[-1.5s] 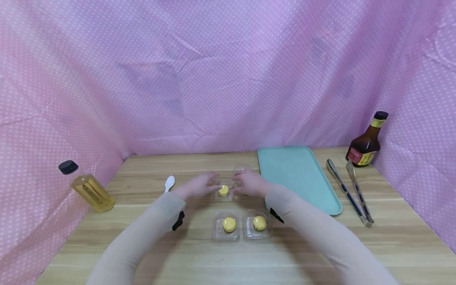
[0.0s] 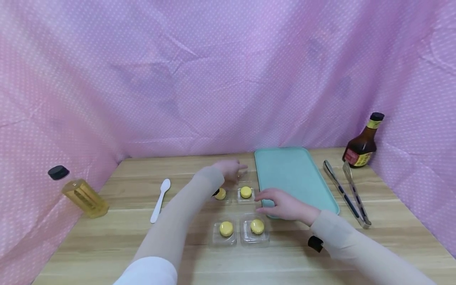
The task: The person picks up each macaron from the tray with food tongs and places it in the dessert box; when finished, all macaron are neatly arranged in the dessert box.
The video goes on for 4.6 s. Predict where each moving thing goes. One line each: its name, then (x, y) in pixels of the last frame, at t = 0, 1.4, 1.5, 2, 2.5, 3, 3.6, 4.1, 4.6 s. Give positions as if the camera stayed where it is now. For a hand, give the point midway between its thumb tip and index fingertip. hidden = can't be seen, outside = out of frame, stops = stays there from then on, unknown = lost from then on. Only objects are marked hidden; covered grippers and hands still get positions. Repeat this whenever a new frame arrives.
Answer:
clear plastic dessert box lid: (240, 173) (234, 173) (234, 171) (238, 169) (246, 178) (248, 185) (247, 189) stops
left hand: (239, 176) (234, 176) (234, 175) (239, 167) (247, 179) (249, 187) (243, 190) (241, 191) (241, 194)
right hand: (255, 208) (255, 209) (255, 208) (256, 189) (252, 178) (250, 186) (251, 190) stops

